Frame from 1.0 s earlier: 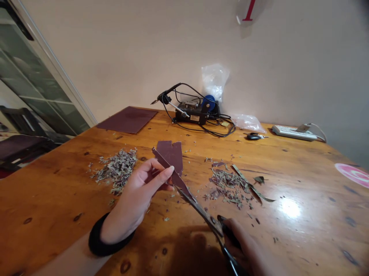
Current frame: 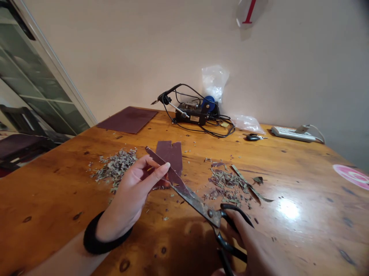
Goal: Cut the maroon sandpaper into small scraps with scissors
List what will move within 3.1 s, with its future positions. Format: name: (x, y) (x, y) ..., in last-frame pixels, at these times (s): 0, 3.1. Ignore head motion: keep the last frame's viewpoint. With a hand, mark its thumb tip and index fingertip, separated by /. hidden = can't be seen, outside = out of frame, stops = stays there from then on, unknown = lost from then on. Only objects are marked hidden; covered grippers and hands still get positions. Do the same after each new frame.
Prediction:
black-handled scissors: (212, 217) (268, 167)
right hand: (216, 261)/(214, 216) (258, 168)/(258, 183)

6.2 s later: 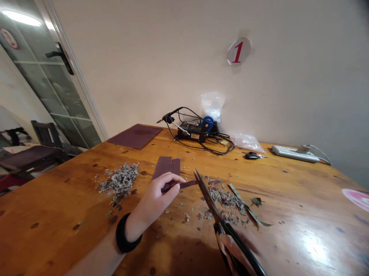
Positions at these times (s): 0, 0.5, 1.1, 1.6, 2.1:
narrow maroon sandpaper strip: (180, 185) (181, 185) (181, 184) (182, 185) (187, 192)
left hand: (179, 185)/(185, 186) (180, 185)/(185, 186) (180, 185)/(183, 186) (181, 185)/(185, 186) (188, 192)/(193, 194)

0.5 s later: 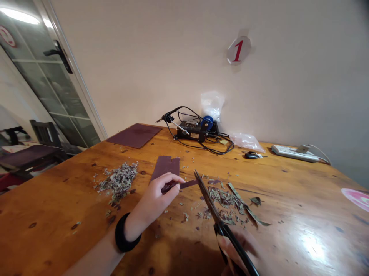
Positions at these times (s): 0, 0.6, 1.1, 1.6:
narrow maroon sandpaper strip: (180, 185) (180, 184) (181, 185) (187, 192)
left hand: (179, 185)/(184, 186) (180, 185)/(183, 185) (180, 184)/(184, 185) (187, 192)/(192, 194)

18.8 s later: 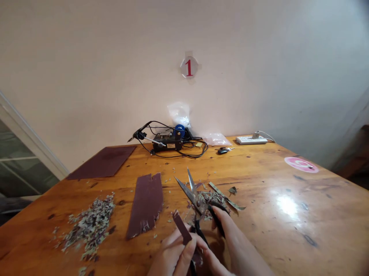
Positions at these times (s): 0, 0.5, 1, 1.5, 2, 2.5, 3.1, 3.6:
black-handled scissors: (201, 207) (212, 208) (211, 215) (209, 216) (210, 216) (217, 210) (221, 216) (223, 211)
narrow maroon sandpaper strip: hidden (178, 225) (172, 211) (167, 218) (169, 217) (183, 234) (200, 255) (199, 255)
right hand: (200, 242)/(205, 209) (213, 227)/(209, 206) (212, 236)/(202, 218) (212, 240)/(205, 229) (211, 239)/(206, 228) (203, 227)/(210, 230) (206, 231)/(210, 225) (210, 230)/(211, 224)

